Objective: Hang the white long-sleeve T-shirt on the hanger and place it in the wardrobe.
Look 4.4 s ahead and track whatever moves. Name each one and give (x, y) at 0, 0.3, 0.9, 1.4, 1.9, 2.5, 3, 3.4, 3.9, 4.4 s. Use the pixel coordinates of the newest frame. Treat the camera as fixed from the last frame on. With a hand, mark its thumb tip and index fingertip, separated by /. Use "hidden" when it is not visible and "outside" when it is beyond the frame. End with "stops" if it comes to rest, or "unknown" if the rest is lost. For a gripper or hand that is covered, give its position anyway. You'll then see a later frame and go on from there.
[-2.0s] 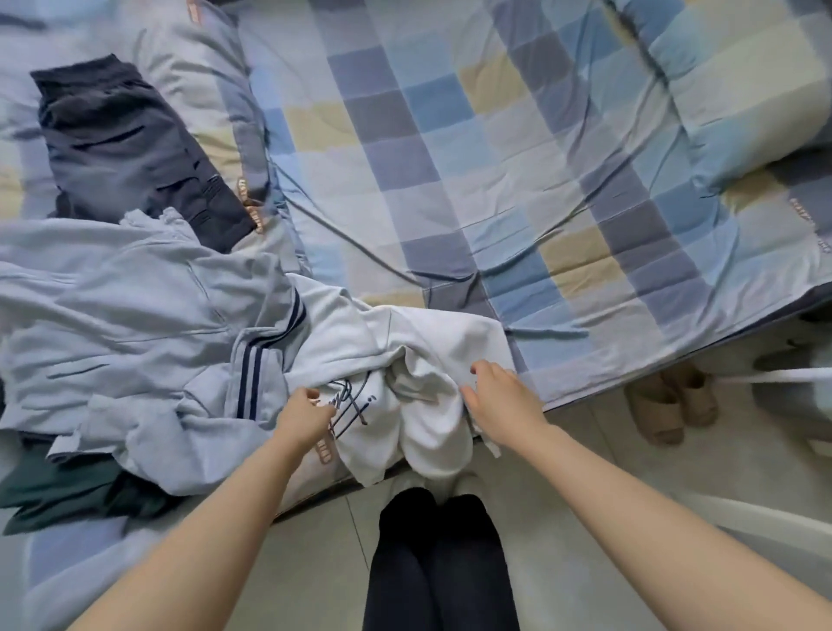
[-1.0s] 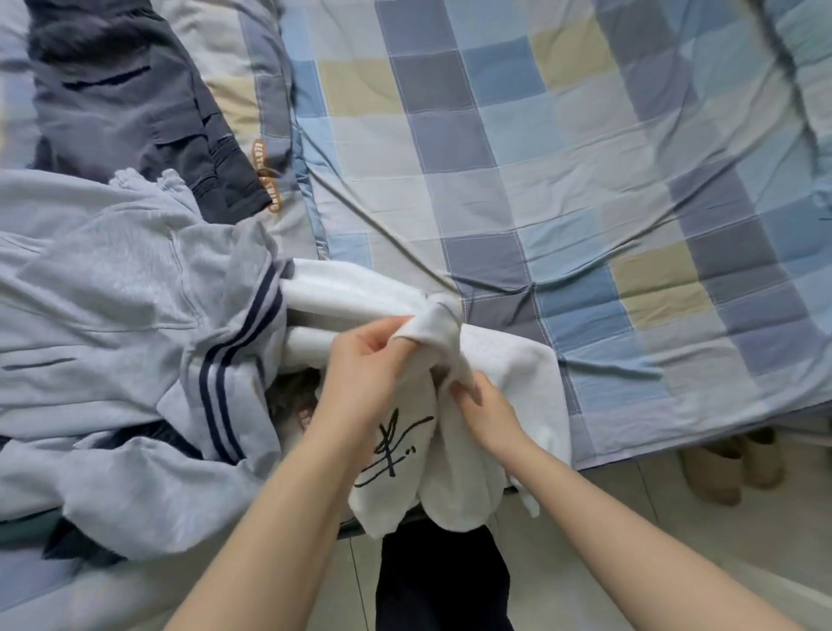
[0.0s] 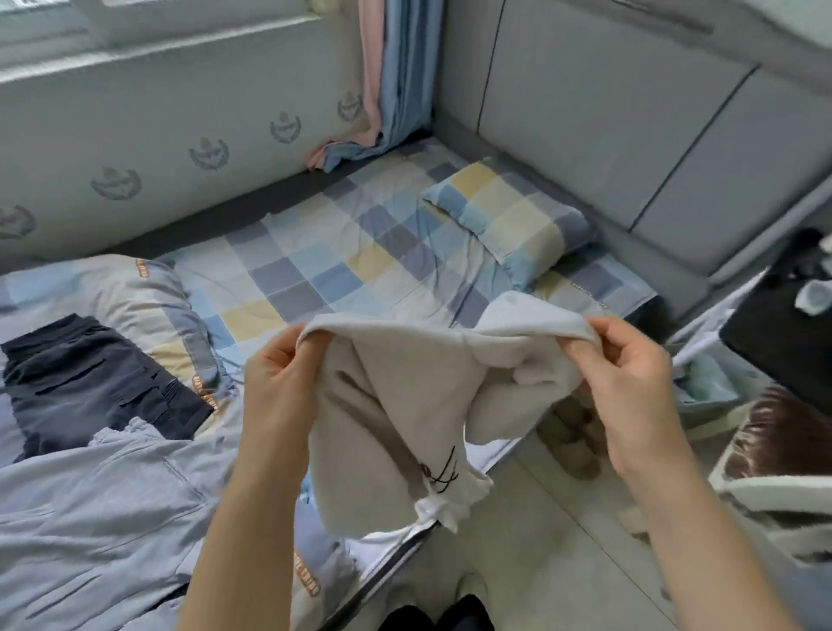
white long-sleeve T-shirt: (416, 397) (587, 450) outside outside outside hidden hidden hidden hidden hidden
left hand: (319, 323)/(338, 341) (475, 322)/(499, 335) outside unknown
right hand: (560, 331)/(555, 327) (790, 415)/(790, 411) outside outside outside unknown

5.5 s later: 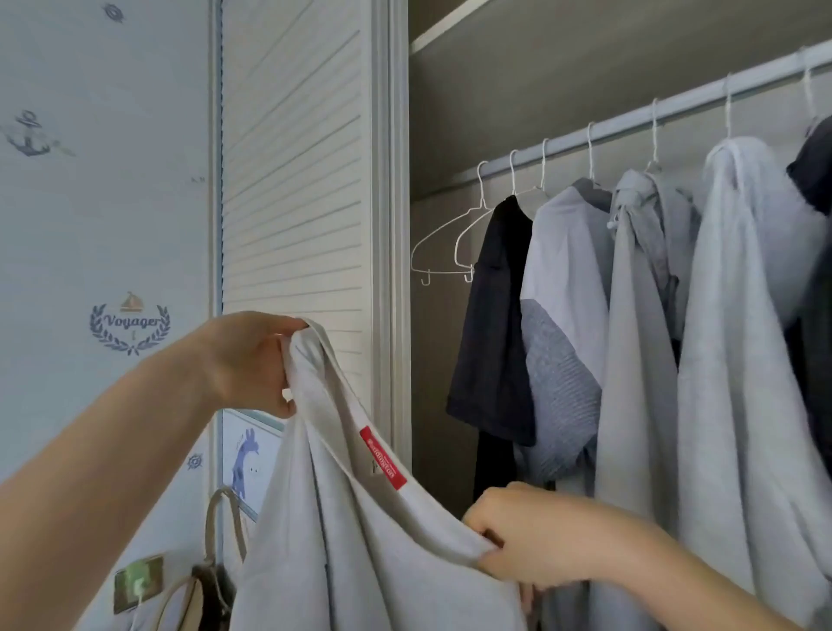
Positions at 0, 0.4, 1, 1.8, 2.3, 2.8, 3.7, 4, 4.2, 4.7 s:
white long-sleeve T-shirt: (358, 533) (317, 480) (328, 439) (318, 430) (314, 468) (282, 626) outside outside outside outside
white wire hanger: (484, 232) (484, 232) (491, 225) (480, 216) (491, 203) (453, 229) outside (436, 513) (419, 551) (439, 561)
left hand: (310, 339)/(315, 338) (336, 355)/(333, 372) (345, 359)/(324, 382) (332, 372)/(307, 397) (329, 373)/(306, 396) (294, 435)/(267, 439) (316, 482)/(303, 497) (308, 464)/(281, 484) (322, 462)/(287, 489) (382, 367)/(385, 444)
right hand: (480, 562)/(504, 573) (434, 259)/(428, 262) (469, 231)/(483, 235) (439, 233)/(446, 235) (449, 210)/(438, 223) (447, 245)/(410, 268) outside (807, 485)/(690, 580) (745, 550)/outside outside

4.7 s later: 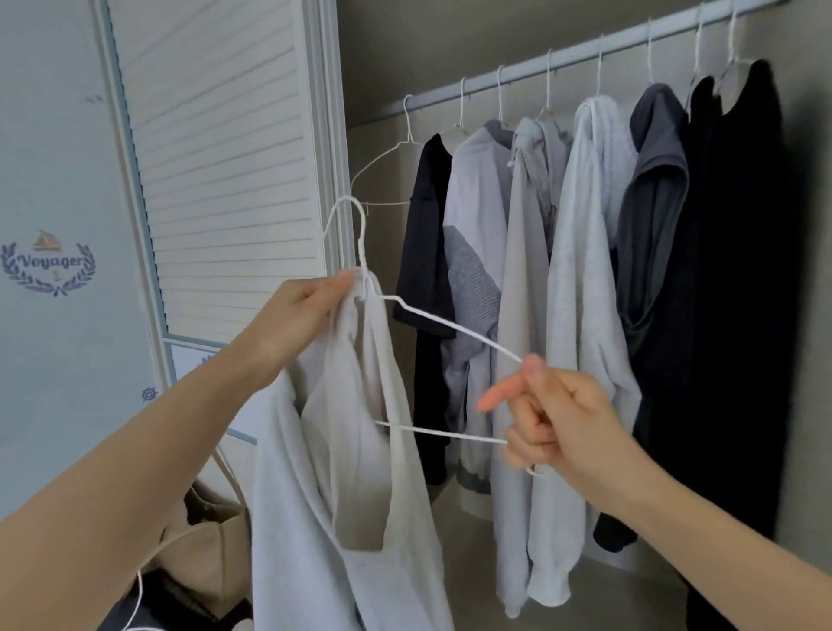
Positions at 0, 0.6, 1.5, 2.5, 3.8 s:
white long-sleeve T-shirt: (345, 494) (407, 502) (306, 526) (516, 432) (582, 375)
white wire hanger: (403, 358) (468, 334) (364, 338) (544, 205) (533, 158)
left hand: (352, 272)/(358, 323) (433, 243)/(388, 279) (306, 260)/(314, 290) (396, 240)/(381, 276) (481, 171)/(458, 202)
right hand: (525, 363)/(479, 412) (553, 401)/(522, 401) (413, 578)/(429, 533) (653, 192)/(663, 205) (650, 168)/(705, 197)

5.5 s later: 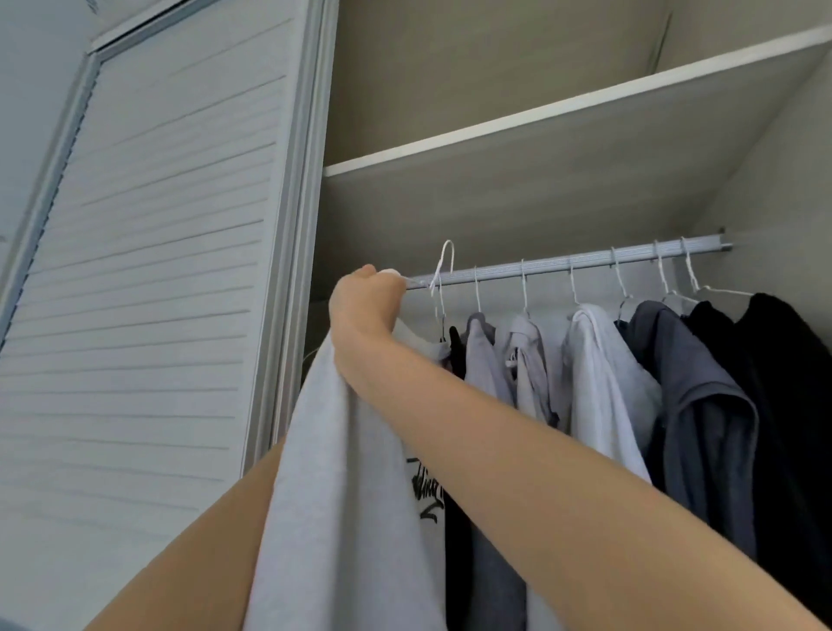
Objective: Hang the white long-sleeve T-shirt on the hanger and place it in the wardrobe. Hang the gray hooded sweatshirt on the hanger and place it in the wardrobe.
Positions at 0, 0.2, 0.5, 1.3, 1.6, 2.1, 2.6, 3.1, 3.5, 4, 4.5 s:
white long-sleeve T-shirt: hidden hidden (384, 473) (378, 514) (376, 610) outside stops
white wire hanger: hidden hidden (398, 283) (391, 328) (404, 329) (404, 329) hidden hidden hidden hidden hidden

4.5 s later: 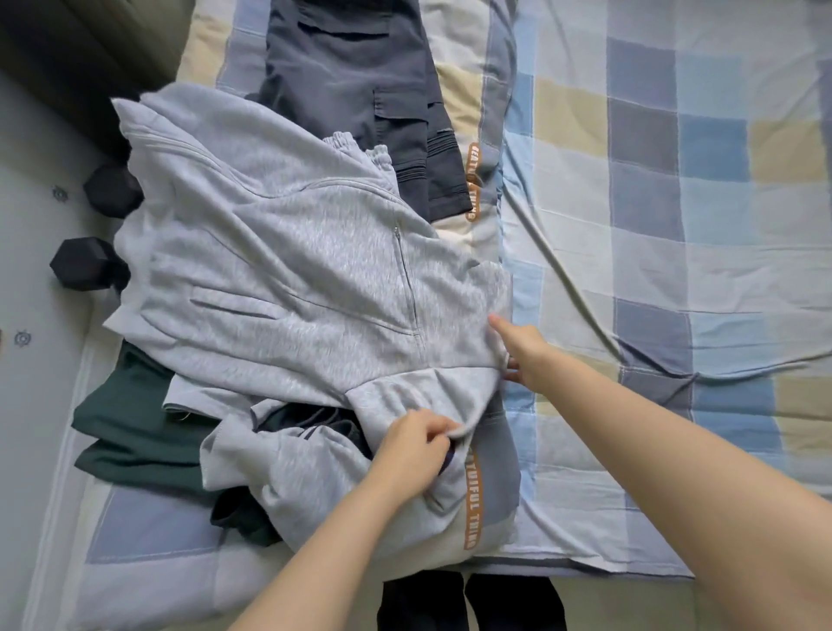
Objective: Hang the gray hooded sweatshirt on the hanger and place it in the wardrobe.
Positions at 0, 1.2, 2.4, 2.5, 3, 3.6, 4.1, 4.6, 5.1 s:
left hand: (438, 437)/(463, 427) outside/(460, 493) unknown

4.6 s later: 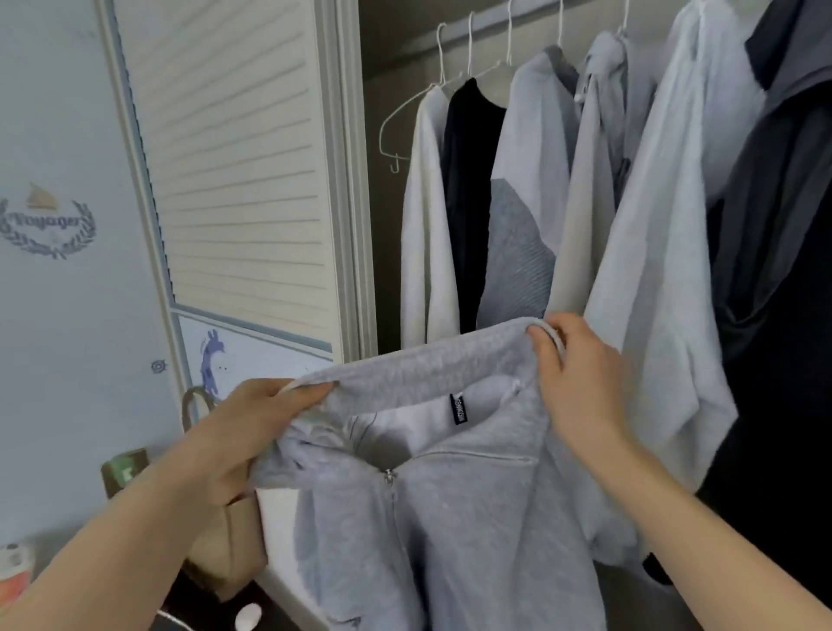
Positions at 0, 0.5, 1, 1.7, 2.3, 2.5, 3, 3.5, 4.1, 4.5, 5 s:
gray zip-neck sweatshirt: (442, 494) (356, 374) (346, 342) (342, 345) (339, 391) (334, 426) (363, 515) (374, 516) (479, 553) outside outside
white wire hanger: (410, 117) (410, 117) (410, 117) (411, 108) (381, 61) (373, 52) (340, 188) (481, 392) (560, 502) outside hidden
left hand: (335, 389)/(331, 419) (283, 268)/(293, 282) (304, 255)/(308, 279) (310, 270)/(308, 284) (301, 282)/(284, 310) (301, 298)/(273, 320) (361, 322)/(350, 360) (348, 327)/(346, 365) (506, 187)/(470, 274) (735, 284)/(655, 375) outside/(656, 317)
right hand: (539, 323)/(539, 337) (428, 244)/(416, 199) (384, 173)/(381, 96) (387, 153)/(396, 137) (388, 57)/(374, 68) (396, 51)/(382, 60) (477, 200)/(460, 205) (790, 400)/(777, 481) (665, 524)/(646, 590) outside outside

